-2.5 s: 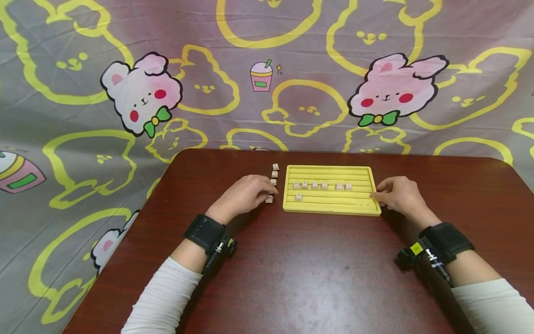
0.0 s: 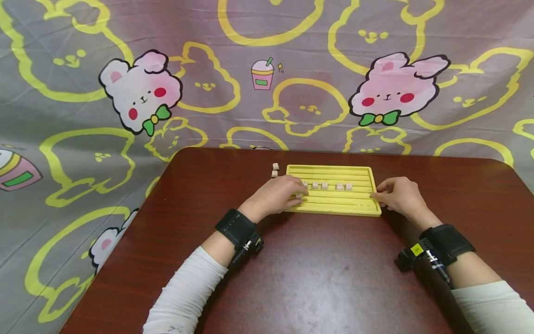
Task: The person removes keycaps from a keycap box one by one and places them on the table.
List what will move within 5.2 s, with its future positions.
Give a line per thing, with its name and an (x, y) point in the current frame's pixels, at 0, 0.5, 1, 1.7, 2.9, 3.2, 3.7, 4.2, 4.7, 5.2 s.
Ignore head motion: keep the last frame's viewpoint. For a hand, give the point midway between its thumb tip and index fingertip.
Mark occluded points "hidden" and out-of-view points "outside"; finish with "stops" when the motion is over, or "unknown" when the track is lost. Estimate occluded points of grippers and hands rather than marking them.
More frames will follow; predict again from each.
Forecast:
small pale keycap: hidden (299, 198) (299, 197) (300, 195) (298, 197) (295, 196) (291, 195) (287, 194) (283, 193) (276, 195)
left hand: (293, 198) (292, 199) (291, 199) (290, 199) (285, 198) (283, 198) (280, 196) (277, 194) (273, 194) (266, 194)

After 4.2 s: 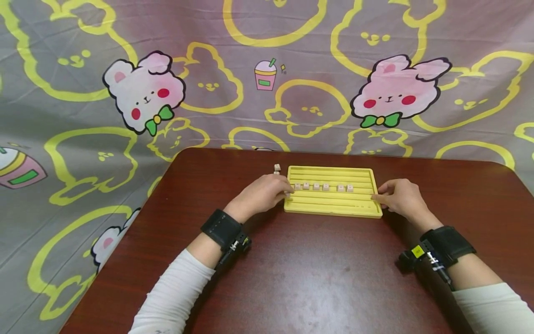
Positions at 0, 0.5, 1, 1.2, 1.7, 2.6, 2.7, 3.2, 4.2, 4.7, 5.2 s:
small pale keycap: (289, 195) (285, 193) (277, 195) (275, 196) (272, 199) (270, 204) stops
left hand: (278, 195) (275, 195) (268, 194) (266, 195) (264, 196) (261, 204) (261, 204) (261, 206) (261, 207) (261, 208) (260, 203)

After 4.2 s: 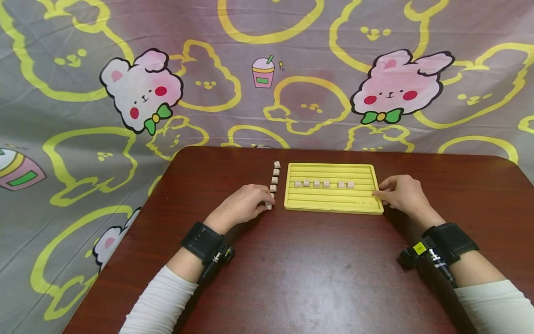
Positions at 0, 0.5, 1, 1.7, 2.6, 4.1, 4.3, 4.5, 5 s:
left hand: (260, 205) (260, 206) (259, 202) (284, 193) (323, 182) (340, 184) stops

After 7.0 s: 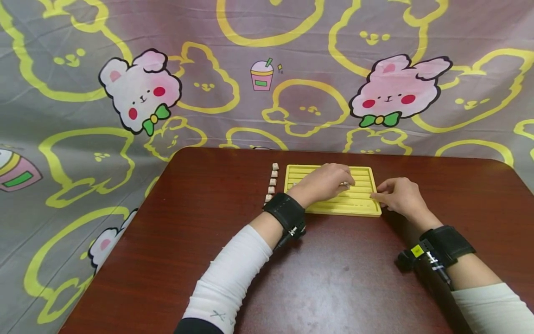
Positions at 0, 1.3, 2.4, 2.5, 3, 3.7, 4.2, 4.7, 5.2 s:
small pale keycap: (345, 185) (322, 187) (301, 191) (299, 191) (288, 193) (278, 199) (272, 204) (268, 209) (265, 213)
left hand: (337, 187) (310, 190) (291, 193) (290, 192) (279, 194) (268, 199) (263, 205) (261, 208) (257, 213)

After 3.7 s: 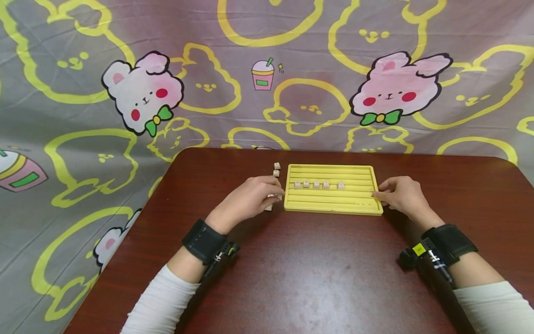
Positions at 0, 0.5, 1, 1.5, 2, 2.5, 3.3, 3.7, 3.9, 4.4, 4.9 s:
small pale keycap: (279, 198) (274, 203) (270, 208) (267, 212) (267, 215) stops
left hand: (270, 198) (265, 203) (263, 207) (259, 212) (259, 216) (258, 216) (258, 217) (258, 217) (257, 217) (257, 215) (268, 207)

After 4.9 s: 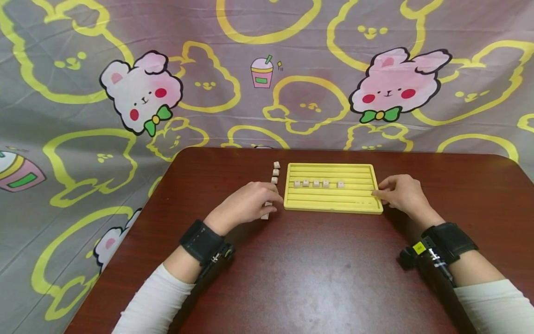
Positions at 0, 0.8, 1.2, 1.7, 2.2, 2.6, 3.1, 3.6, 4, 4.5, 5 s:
left hand: (268, 206) (304, 194) (316, 187) (327, 181) (332, 180) (333, 180) (333, 181) (333, 182) (331, 183) (327, 186) (327, 184)

